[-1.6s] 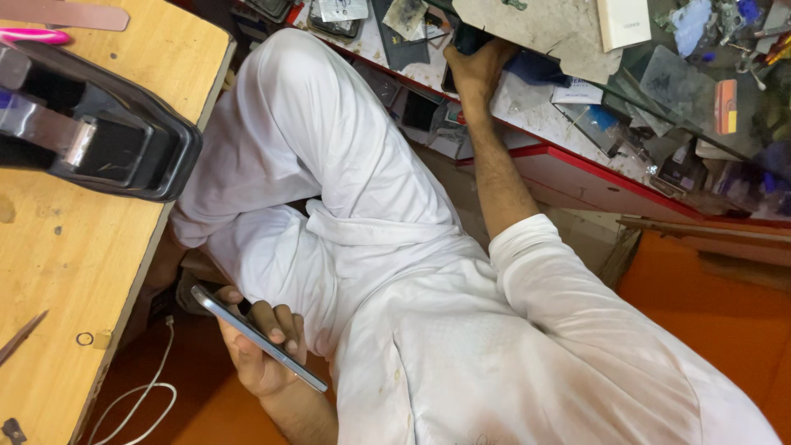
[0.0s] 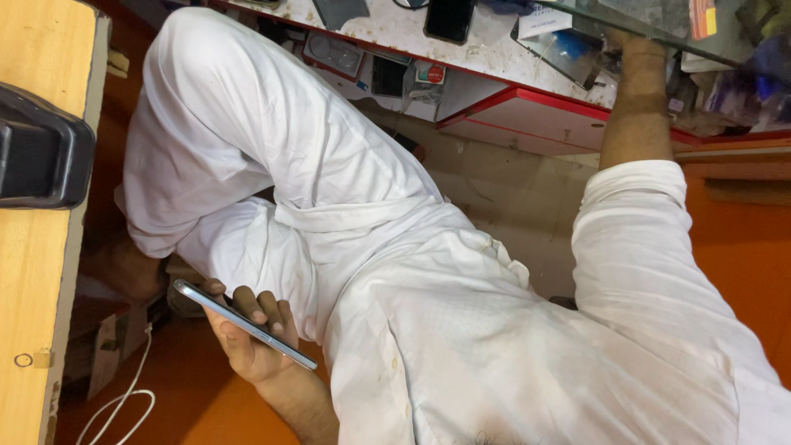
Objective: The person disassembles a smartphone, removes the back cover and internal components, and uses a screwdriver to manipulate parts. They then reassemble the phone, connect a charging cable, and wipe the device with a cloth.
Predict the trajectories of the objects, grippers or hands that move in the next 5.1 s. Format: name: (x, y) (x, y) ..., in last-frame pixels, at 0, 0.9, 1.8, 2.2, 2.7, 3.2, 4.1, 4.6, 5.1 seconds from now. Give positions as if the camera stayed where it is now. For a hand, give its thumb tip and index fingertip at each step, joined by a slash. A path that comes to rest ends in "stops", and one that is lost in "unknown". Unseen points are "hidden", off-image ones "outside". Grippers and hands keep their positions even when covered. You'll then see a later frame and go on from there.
lavender Vivo smartphone: (245, 325) (239, 339) (100, 377) (106, 358) (111, 335) (110, 332) (155, 385) (120, 332) (123, 317)
strip of clear tape: hidden hidden outside outside (108, 310) (109, 295) hidden hidden hidden
strip of clear tape: hidden hidden hidden hidden hidden hidden hidden outside (17, 220)
left hand: (226, 330)/(221, 289) (225, 345)/(193, 294) outside (7, 380)/(24, 322) (121, 324)/(95, 322) (138, 334)/(90, 334) (170, 360)/(133, 402) (34, 339)/(62, 307) (51, 337)/(36, 291)

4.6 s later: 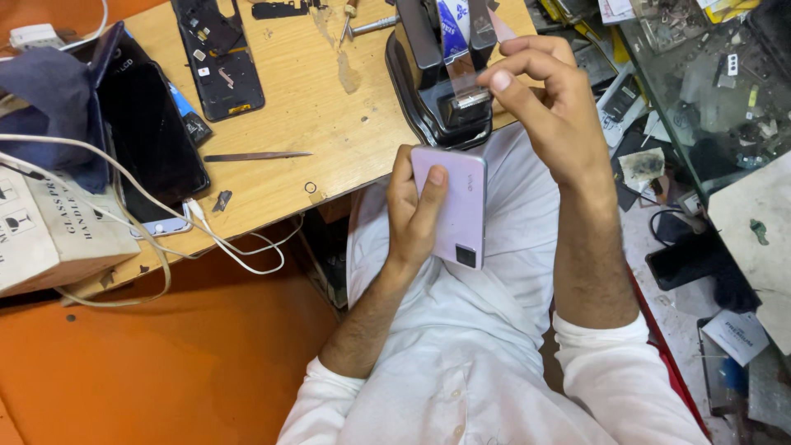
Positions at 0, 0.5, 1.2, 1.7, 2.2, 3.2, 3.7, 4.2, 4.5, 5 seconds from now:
lavender Vivo smartphone: (451, 205) (462, 201) (479, 191) (472, 196) (481, 194) (479, 249) (463, 217) (457, 218) (460, 220) (453, 200)
strip of clear tape: (470, 82) (481, 124) (486, 155) (473, 160) (479, 177) hidden hidden hidden hidden hidden
left hand: (443, 170)/(440, 169) (437, 176)/(451, 153) (474, 184)/(467, 153) (449, 179)/(458, 164) (467, 189)/(456, 184) (503, 269)/(475, 237) (441, 200)/(437, 186) (341, 189)/(405, 184) (466, 209)/(451, 181) (440, 158)/(441, 151)
right hand: (495, 85)/(493, 80) (489, 121)/(491, 125) (491, 163)/(498, 160) (472, 167)/(486, 164) (482, 183)/(485, 154) (503, 241)/(508, 234) (488, 185)/(442, 190) (503, 193)/(516, 168) (494, 177)/(506, 147) (481, 71)/(486, 76)

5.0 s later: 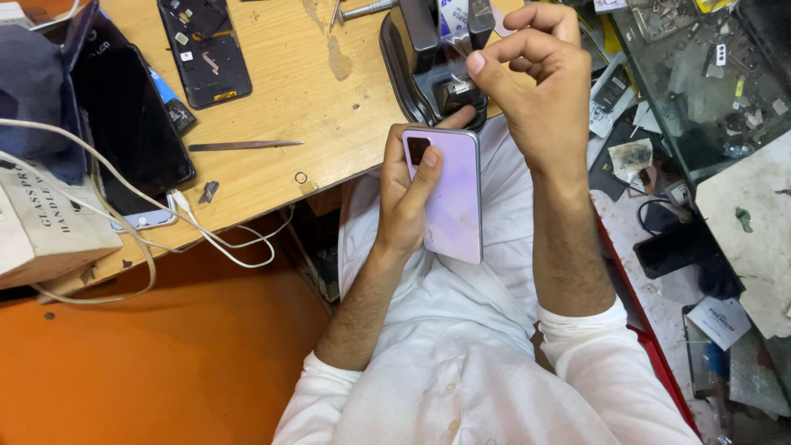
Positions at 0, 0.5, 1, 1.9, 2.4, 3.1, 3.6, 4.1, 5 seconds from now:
lavender Vivo smartphone: (446, 194) (448, 187) (445, 184) (446, 190) (445, 204) (458, 229) (421, 221) (435, 230) (418, 237)
strip of clear tape: (461, 59) (487, 98) (490, 167) (476, 160) hidden hidden hidden hidden hidden
left hand: (434, 151)/(435, 143) (437, 146)/(433, 138) (448, 158)/(425, 144) (452, 169)/(427, 156) (453, 177)/(426, 164) (473, 232)/(429, 194) (386, 215)/(390, 203) (407, 220)/(397, 190) (424, 253)/(412, 231)
right hand: (478, 61)/(482, 65) (499, 97)/(500, 96) (496, 169)/(508, 165) (472, 169)/(519, 133) (495, 173)/(483, 178) (473, 201)/(443, 192) (434, 209)/(430, 200) (443, 209)/(426, 203) (446, 237)/(439, 224)

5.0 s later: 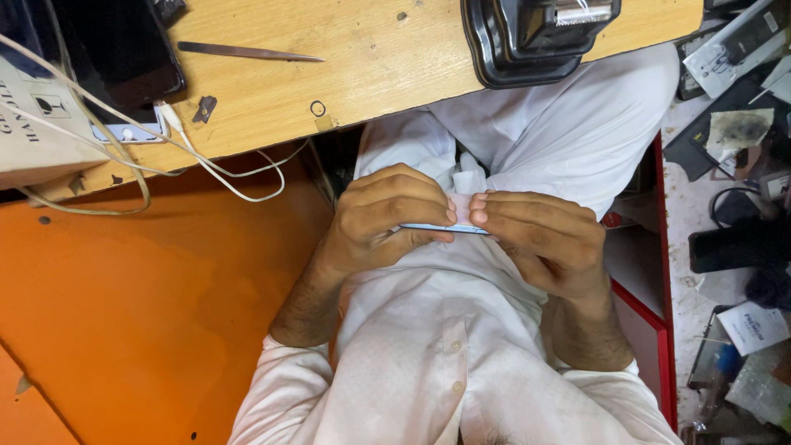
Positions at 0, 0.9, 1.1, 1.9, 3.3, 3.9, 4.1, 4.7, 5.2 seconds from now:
lavender Vivo smartphone: (451, 220) (456, 196) (457, 197) (483, 174) (495, 190) (368, 280) (277, 319) outside outside
white charging cable: (124, 117) (124, 117) (124, 117) (178, 318) (192, 293) (207, 259) (177, 282) (176, 228) (195, 199)
left hand: (452, 240)/(447, 215) (210, 190)/(220, 190) (279, 159)/(248, 147) (415, 268)/(399, 262) (410, 244)/(378, 244) (334, 314)/(300, 263) (305, 290)/(298, 258) outside outside/(10, 165)
right hand: (482, 226)/(480, 212) (465, 232)/(462, 173) (460, 236)/(462, 167) (485, 198)/(489, 145) (455, 220)/(492, 155) (376, 271)/(393, 218) (372, 291)/(371, 237) (507, 187)/(510, 179) (486, 183)/(487, 174)

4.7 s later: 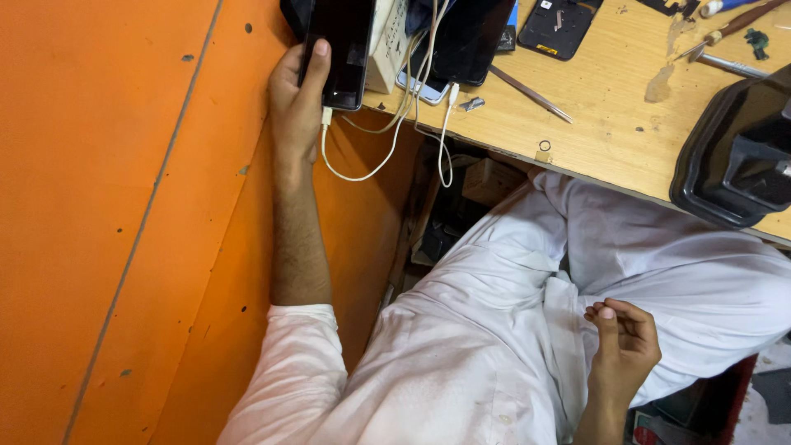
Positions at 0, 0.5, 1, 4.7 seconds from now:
lavender Vivo smartphone: (339, 47) (367, 19) outside outside
black tape dispenser: (739, 151) (739, 151) (739, 151) outside
white charging cable: (383, 161) (402, 156) (389, 136) (389, 136)
left hand: (322, 48)/(332, 45) (333, 57)/(342, 63) (360, 179)/(342, 170) (566, 192)/(595, 178)
right hand: (605, 306)/(610, 302) (592, 291)/(596, 286) (588, 286)/(586, 277) outside

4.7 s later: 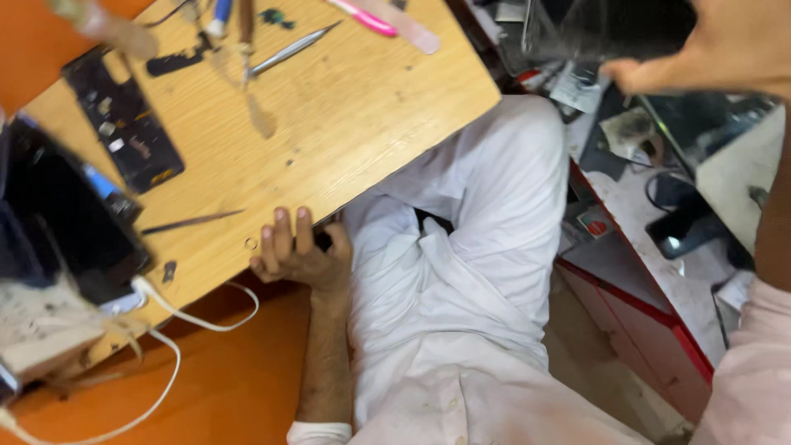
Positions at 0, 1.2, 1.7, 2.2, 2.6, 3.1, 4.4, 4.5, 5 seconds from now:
black smartphone body with exposed battery: hidden (240, 194) (225, 165) (278, 91) (341, 74) (324, 98) (338, 80) (336, 82) (313, 96)
dark gray phone back cover: hidden (245, 224) (247, 204) (247, 196) (224, 186) (211, 176) (204, 179) stops
left hand: (318, 225)/(304, 213) (265, 234)/(146, 196) (271, 235)/(144, 197) (264, 235)/(201, 201) (240, 227)/(183, 203) (227, 229)/(188, 207) (213, 232)/(204, 228) (212, 232)/(204, 228) (211, 228)/(199, 221)
right hand: (586, 88)/(586, 7) (266, 209)/(232, 185) (232, 159)/(232, 145) (270, 42)/(280, 59) (335, 12)/(343, 37) (319, 63)/(321, 59) (357, 51)/(333, 35) (352, 54)/(328, 37) (329, 76)/(303, 46)

